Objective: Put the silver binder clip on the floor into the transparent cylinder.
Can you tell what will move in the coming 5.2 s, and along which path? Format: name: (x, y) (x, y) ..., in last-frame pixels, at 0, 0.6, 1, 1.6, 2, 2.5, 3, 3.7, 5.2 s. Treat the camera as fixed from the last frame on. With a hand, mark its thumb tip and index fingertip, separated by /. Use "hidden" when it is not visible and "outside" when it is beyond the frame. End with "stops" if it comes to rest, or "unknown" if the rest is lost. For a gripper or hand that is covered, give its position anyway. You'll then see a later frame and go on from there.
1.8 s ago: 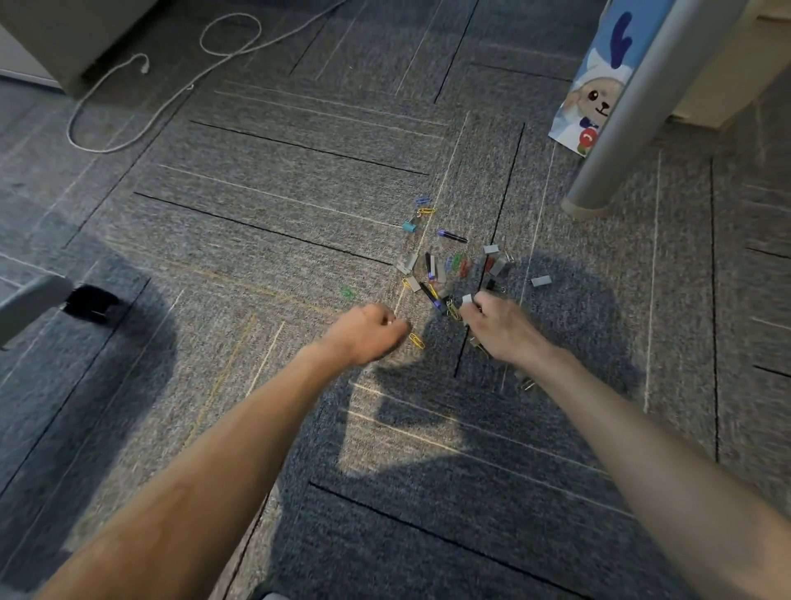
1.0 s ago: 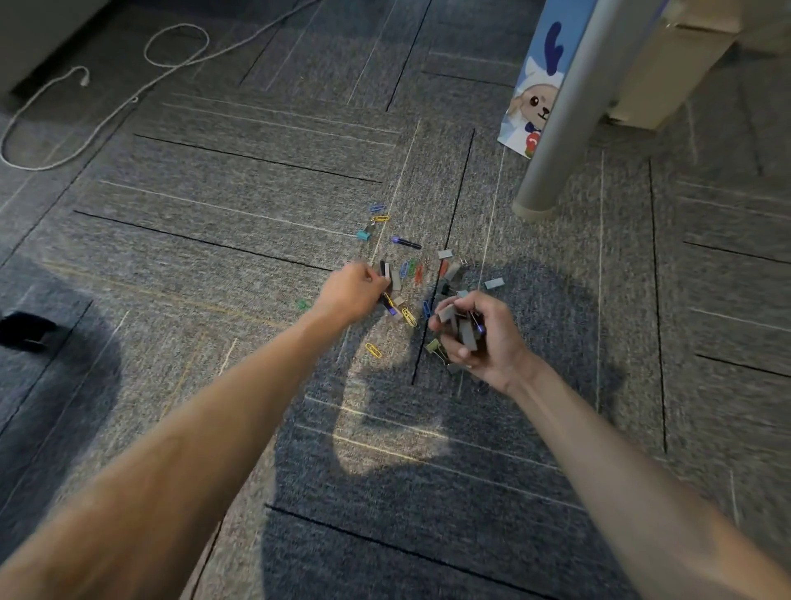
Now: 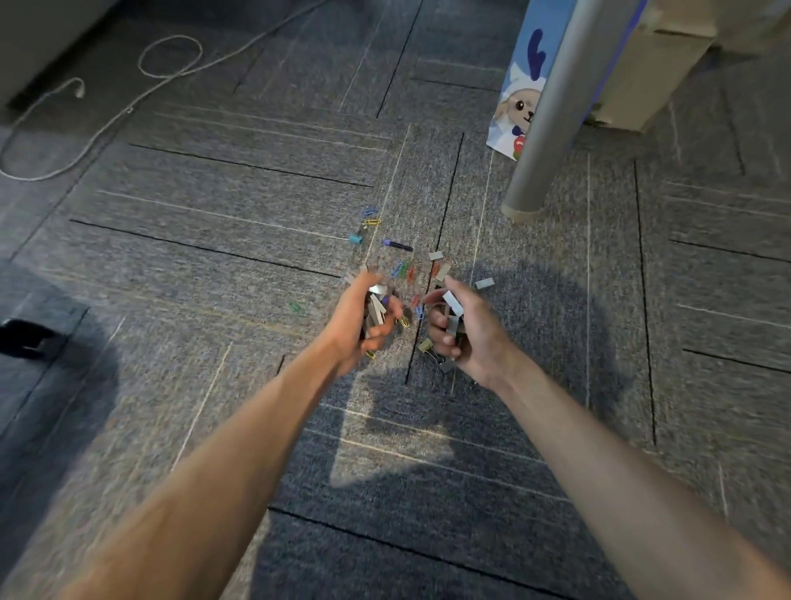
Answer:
handful of silver and black clips: (451, 312) (444, 317) (472, 273) hidden hidden hidden hidden hidden hidden
handful of silver and black clips: (376, 307) (383, 304) (377, 277) hidden hidden hidden hidden hidden hidden
left hand: (383, 275)/(400, 309) (398, 309)/(399, 316) (393, 264)/(371, 280) unknown
right hand: (445, 279)/(425, 303) (433, 288)/(434, 322) (450, 247)/(479, 272) unknown

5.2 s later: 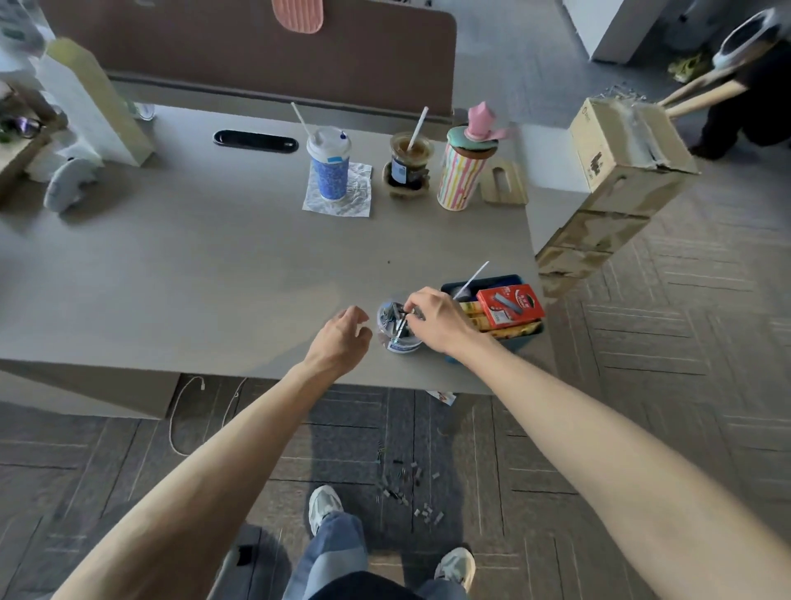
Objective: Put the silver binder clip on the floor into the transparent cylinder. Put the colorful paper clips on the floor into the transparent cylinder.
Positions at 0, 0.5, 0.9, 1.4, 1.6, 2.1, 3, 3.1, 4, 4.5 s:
left hand: (363, 327)/(364, 317) (436, 411)/(435, 398) (444, 491)/(438, 483) (412, 538)/(410, 527) (400, 520)/(398, 515) (365, 484)/(368, 481) (378, 489)/(377, 483) (377, 489)/(376, 485) (364, 485)/(369, 487) (380, 469)/(375, 462)
right hand: (413, 311)/(409, 308) (501, 393)/(492, 384) (517, 475)/(507, 463) (482, 528)/(478, 523) (454, 510)/(448, 506) (397, 500)/(397, 487) (402, 482)/(395, 479) (398, 482)/(395, 484) (390, 475)/(395, 486) (412, 469)/(410, 477)

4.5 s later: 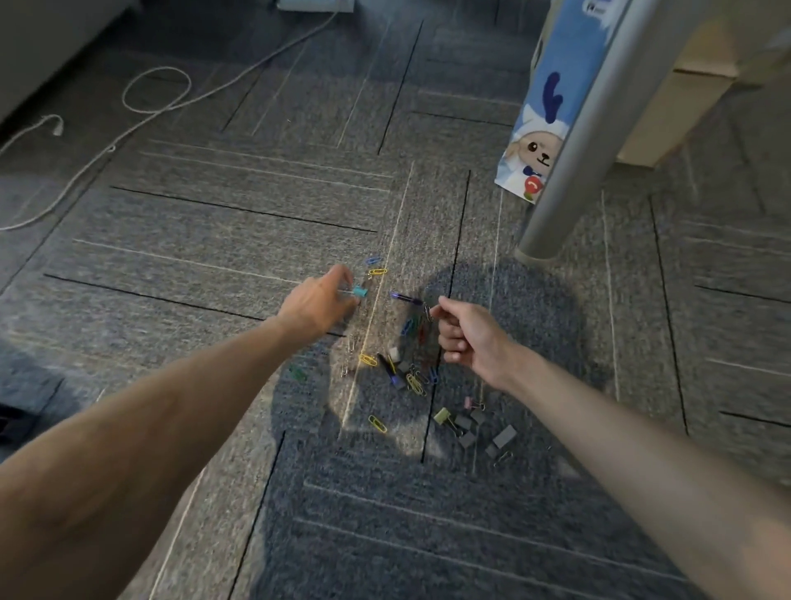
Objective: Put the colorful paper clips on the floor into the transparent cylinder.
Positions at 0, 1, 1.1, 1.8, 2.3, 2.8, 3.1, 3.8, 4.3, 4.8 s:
teal binder clip: (358, 292) (412, 343) hidden hidden hidden hidden hidden hidden hidden hidden
black stick with purple tip: (407, 298) (407, 298) (407, 298) (412, 299) (403, 294) (349, 343) (361, 349) (346, 344) hidden hidden
silver staple strip: hidden hidden (506, 340) (532, 350) hidden hidden hidden hidden hidden hidden
long silver staple strip: hidden (464, 329) (464, 329) (464, 329) (463, 329) (467, 338) (470, 345) hidden hidden hidden
left hand: (358, 297)/(350, 283) (422, 311)/(438, 327) (425, 329)/(442, 337) (414, 299)/(406, 280) (408, 283)/(410, 302) (366, 329)/(366, 331) (362, 344)/(366, 330) (353, 306)/(352, 323) (388, 326)/(384, 347) (381, 406)/(375, 397)
right hand: (440, 302)/(433, 316) (481, 326)/(488, 334) (490, 341)/(496, 324) (523, 326)/(514, 348) (462, 324)/(473, 320) (455, 312)/(463, 326) (462, 323)/(462, 350) (403, 347)/(400, 368) (419, 349)/(428, 372) (389, 366)/(402, 349)

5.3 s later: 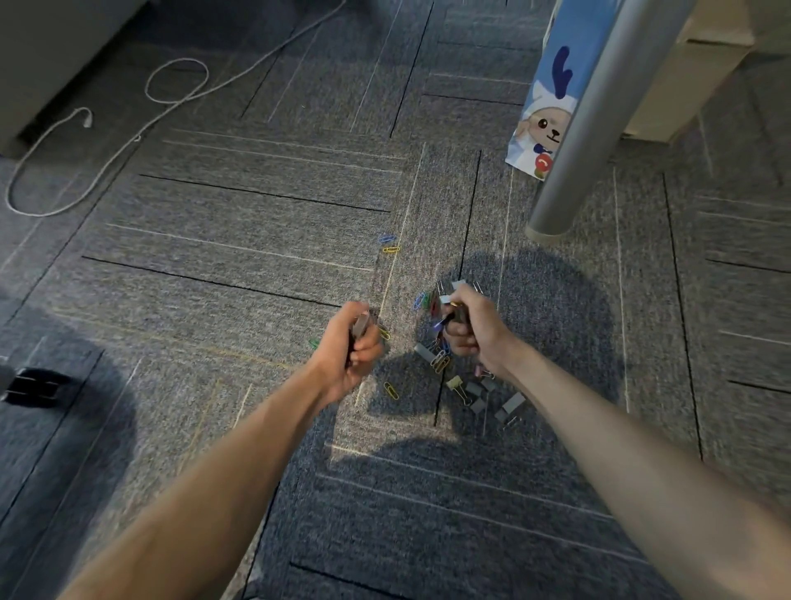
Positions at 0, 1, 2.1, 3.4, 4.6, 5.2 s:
black stick with purple tip: (445, 320) (507, 346) (532, 321) hidden hidden hidden
bunch of silver clips and staples: (360, 325) (417, 342) (410, 318) (419, 300) (474, 305) (459, 325)
left hand: (372, 310)/(360, 338) (432, 343)/(420, 346) (421, 301)/(419, 314) (438, 297)/(437, 306) (506, 318)/(501, 320) (489, 334)/(485, 338)
right hand: (446, 297)/(450, 316) (481, 315)/(495, 331) (526, 284)/(527, 297) (519, 277)/(524, 294) (535, 274)/(538, 287) (530, 286)/(532, 303)

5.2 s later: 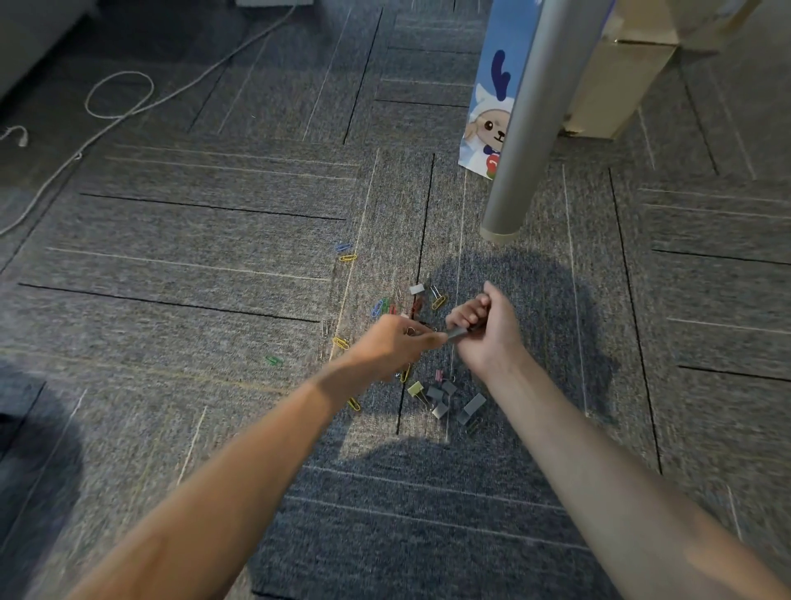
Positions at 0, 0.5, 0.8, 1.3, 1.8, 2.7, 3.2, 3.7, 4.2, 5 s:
long silver staple strip: (473, 403) (473, 403) (473, 403) (473, 403) (473, 403) (473, 403) (473, 405) (473, 359) (516, 378) hidden
yellow binder clip: (415, 388) (415, 388) (415, 388) (415, 388) (415, 388) (415, 388) (423, 399) (426, 404) (436, 402) (415, 396)
bunch of silver clips and staples: (414, 330) (420, 315) (377, 301) (398, 315) (360, 325) (385, 348) hidden hidden hidden hidden
left hand: (442, 338)/(441, 342) (451, 321)/(450, 327) (401, 296)/(398, 315) (407, 322)/(392, 314) (376, 309)/(375, 317) (410, 347)/(402, 371) (431, 408)/(439, 382) (442, 403)/(432, 388) (444, 409)/(442, 398) (420, 372)/(402, 396)
right hand: (484, 287)/(484, 304) (478, 286)/(470, 301) (463, 293)/(465, 317) (433, 293)/(430, 267) (413, 288)/(425, 281) (452, 336)/(443, 355) (479, 403)/(466, 376) (477, 370)/(479, 383) (497, 336)/(501, 377) (440, 368)/(466, 394)

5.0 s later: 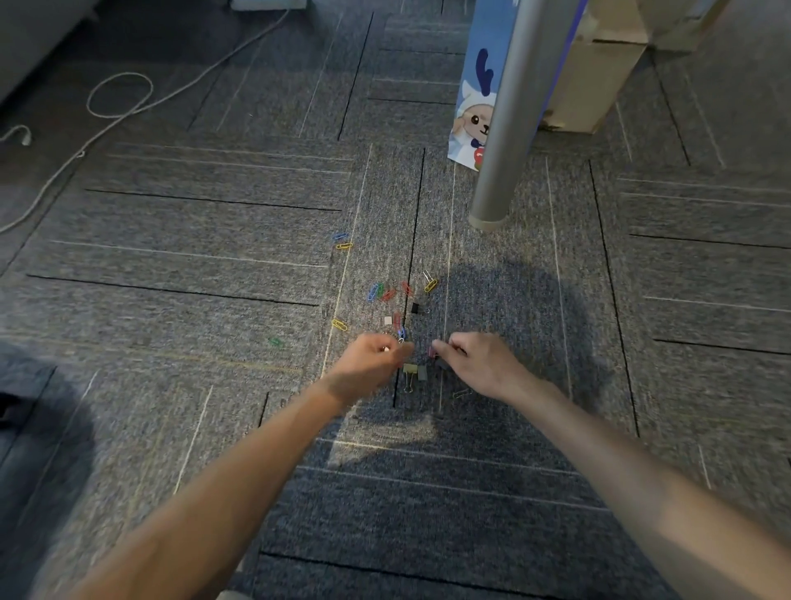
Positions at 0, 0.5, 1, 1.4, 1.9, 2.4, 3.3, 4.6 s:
bunch of silver clips and staples: hidden hidden hidden hidden (368, 340) (390, 338) hidden hidden
left hand: (414, 346)/(397, 368) (426, 367)/(399, 362) (408, 365)/(399, 363) (403, 347)/(398, 358) (393, 316)/(386, 333) (404, 339)/(400, 352) (417, 339)/(399, 357) (387, 309)/(366, 323)
right hand: (433, 344)/(457, 367) (437, 359)/(439, 323) (440, 353)/(439, 332) (430, 327)/(434, 338) (448, 298)/(445, 321) (453, 332)/(463, 338) (444, 349)/(467, 343) (421, 310)/(420, 332)

